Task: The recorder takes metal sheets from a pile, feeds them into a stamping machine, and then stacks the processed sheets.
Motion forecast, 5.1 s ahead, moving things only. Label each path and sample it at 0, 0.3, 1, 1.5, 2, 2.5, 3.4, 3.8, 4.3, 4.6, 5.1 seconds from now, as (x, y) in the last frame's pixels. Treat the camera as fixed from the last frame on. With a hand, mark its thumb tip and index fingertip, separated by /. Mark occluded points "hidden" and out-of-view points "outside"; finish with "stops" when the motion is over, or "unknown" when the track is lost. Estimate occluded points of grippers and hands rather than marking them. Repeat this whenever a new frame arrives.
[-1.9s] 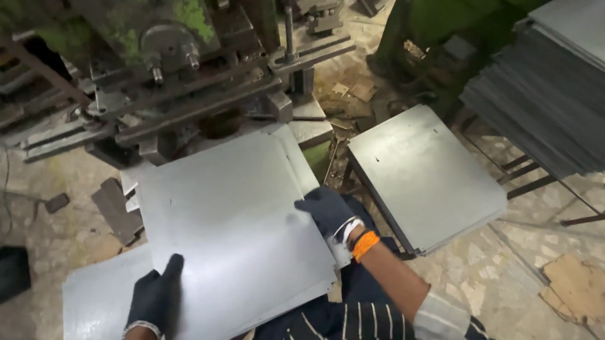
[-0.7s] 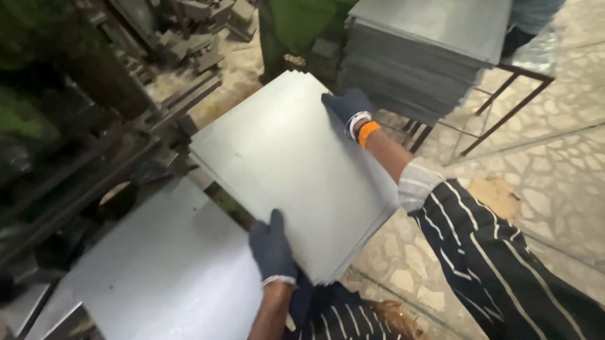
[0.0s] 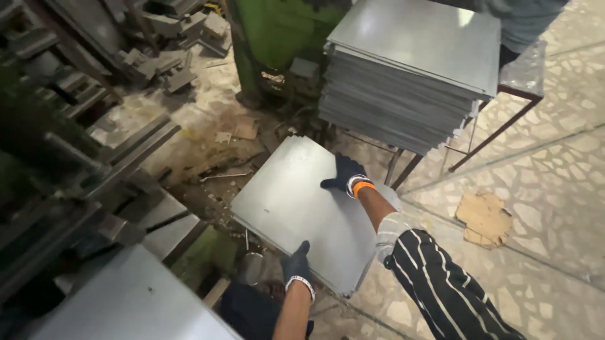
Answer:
bunch of punched metal sheets: (137, 307) (137, 307) (137, 307) (160, 334) outside outside outside outside outside outside outside
left hand: (304, 244)/(293, 255) (315, 238)/(280, 253) (282, 209)/(270, 217) outside outside outside outside outside outside outside outside
right hand: (322, 185)/(336, 155) (320, 178)/(330, 157) (277, 199)/(280, 183) (172, 332)/(162, 284) (198, 330)/(202, 300) (194, 335)/(201, 310) (207, 314)/(213, 292) (231, 337)/(236, 326) (231, 334)/(230, 326) (222, 308)/(226, 310) (189, 301)/(191, 293)

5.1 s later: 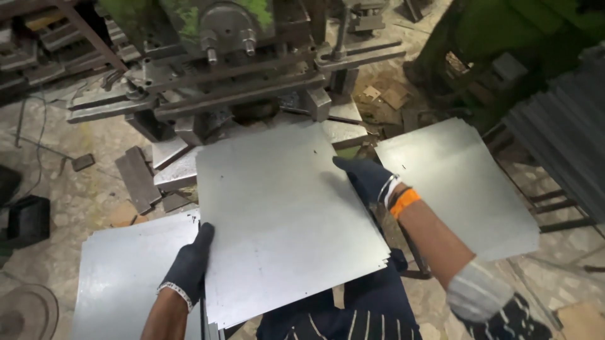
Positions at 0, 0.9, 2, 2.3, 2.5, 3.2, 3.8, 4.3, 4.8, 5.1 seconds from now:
bunch of punched metal sheets: (285, 219) (421, 203) (451, 183) (457, 175) (458, 181) (477, 193) stops
bunch of punched metal sheets: hidden (338, 123) (338, 123) (338, 123) (338, 123) (338, 123) (294, 210) (294, 210) (317, 217) (373, 206)
left hand: (205, 225)/(211, 246) (327, 202)/(324, 207) (402, 179)/(375, 177) (403, 190)/(390, 197) (417, 190)/(398, 191) (366, 128)/(359, 126) (240, 184)/(212, 169) (248, 187)/(226, 172) (264, 198)/(254, 184) (337, 177)/(314, 161)
right hand: (345, 167)/(339, 165) (439, 125)/(441, 146) (433, 150)/(451, 128) (411, 130)/(419, 130) (410, 137)/(416, 136) (375, 152)/(377, 146) (329, 164)/(338, 145) (324, 166)/(343, 141) (359, 162)/(365, 142) (417, 164)/(431, 152)

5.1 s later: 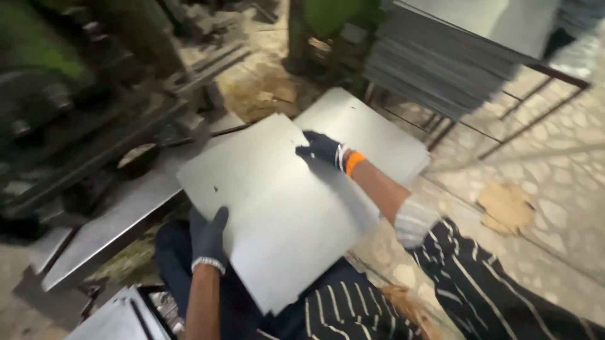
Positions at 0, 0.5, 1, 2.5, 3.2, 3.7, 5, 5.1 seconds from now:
bunch of punched metal sheets: (279, 208) (325, 140) (341, 165) (364, 156) stops
grey metal sheet: (112, 321) (112, 321) (112, 321) (112, 321) outside outside (149, 225) (137, 221)
left hand: (227, 203)/(201, 200) (299, 143)/(269, 147) (314, 176)/(284, 179) (122, 269)/(123, 266) outside outside (106, 278)/(99, 268) (85, 266)/(73, 262)
right hand: (292, 152)/(303, 134) (340, 84)/(346, 81) (351, 124)/(361, 104) (135, 274)/(138, 262) outside outside (173, 185)/(184, 160) (165, 176)/(175, 156)

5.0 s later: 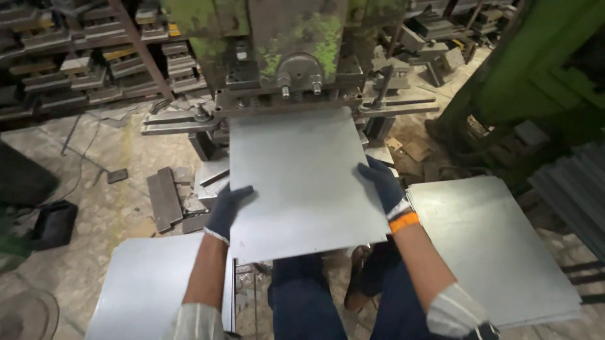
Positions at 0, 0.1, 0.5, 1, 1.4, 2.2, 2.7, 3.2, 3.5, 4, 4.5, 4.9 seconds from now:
grey metal sheet: (304, 181) (300, 173) (296, 161) (296, 162) (295, 163) (293, 169) (302, 257) (307, 252) (312, 250) (305, 249) (304, 242) (304, 242)
grey metal sheet: (151, 288) (151, 288) (151, 288) (151, 288) (151, 288) (151, 288) (151, 288) (151, 288) (151, 288) (151, 288) (151, 288) (146, 336)
left hand: (249, 196)/(247, 187) (248, 179)/(238, 172) (252, 158)/(239, 163) (250, 155)/(237, 162) (250, 156)/(236, 165) (253, 155)/(238, 161) (252, 247)/(244, 245) (264, 236)/(253, 234) (265, 234)/(255, 234) (261, 232)/(253, 232) (224, 228)/(230, 233) (51, 269)/(48, 270)
right hand: (348, 165)/(359, 153) (344, 156)/(352, 146) (341, 141)/(346, 134) (343, 140)/(348, 133) (345, 141)/(349, 134) (338, 142)/(345, 135) (346, 224)/(357, 213) (353, 221)/(361, 212) (357, 220)/(364, 211) (353, 217)/(359, 209) (292, 229)/(288, 223) (190, 277)/(201, 263)

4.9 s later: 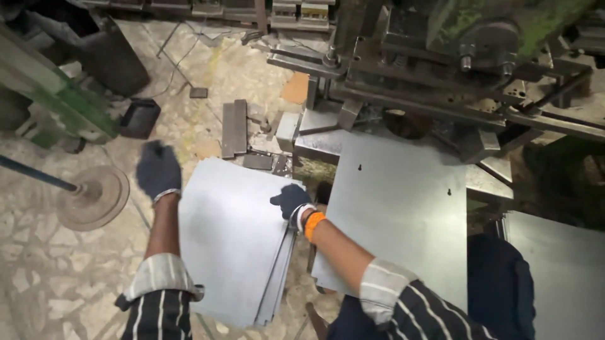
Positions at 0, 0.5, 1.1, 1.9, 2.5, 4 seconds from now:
grey metal sheet: (232, 238) (236, 218) (252, 213) (450, 162) (434, 140) (421, 140)
left hand: (169, 147)/(165, 147) (254, 220)/(232, 206) (214, 197)/(194, 185) (373, 155)/(362, 143) (378, 111)/(362, 111) (376, 108)/(361, 105)
right hand: (269, 203)/(279, 194) (279, 223)/(283, 226) (299, 196)/(304, 192) (495, 173)/(505, 157) (484, 128)/(491, 121) (477, 132)/(485, 122)

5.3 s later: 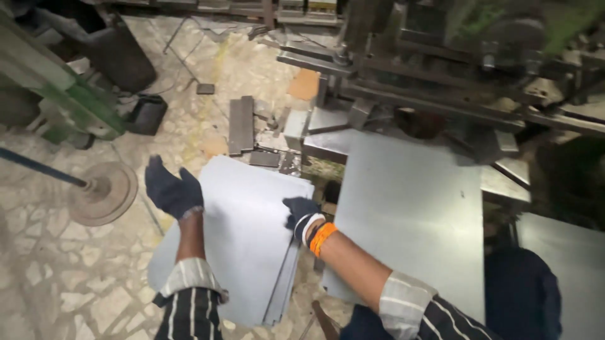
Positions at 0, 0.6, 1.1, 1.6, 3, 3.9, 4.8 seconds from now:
grey metal sheet: (241, 238) (236, 243) (337, 211) (426, 178) (421, 143) (418, 146) (389, 213)
left hand: (183, 170)/(156, 156) (230, 217)/(214, 208) (275, 215)/(271, 205) (372, 157)/(357, 146) (382, 112)/(365, 108) (383, 110)/(363, 108) (346, 199)/(332, 179)
right hand: (286, 198)/(289, 198) (274, 240)/(280, 247) (407, 204)/(404, 195) (501, 176)/(509, 162) (493, 128)/(497, 124) (486, 125)/(489, 124) (464, 210)/(467, 212)

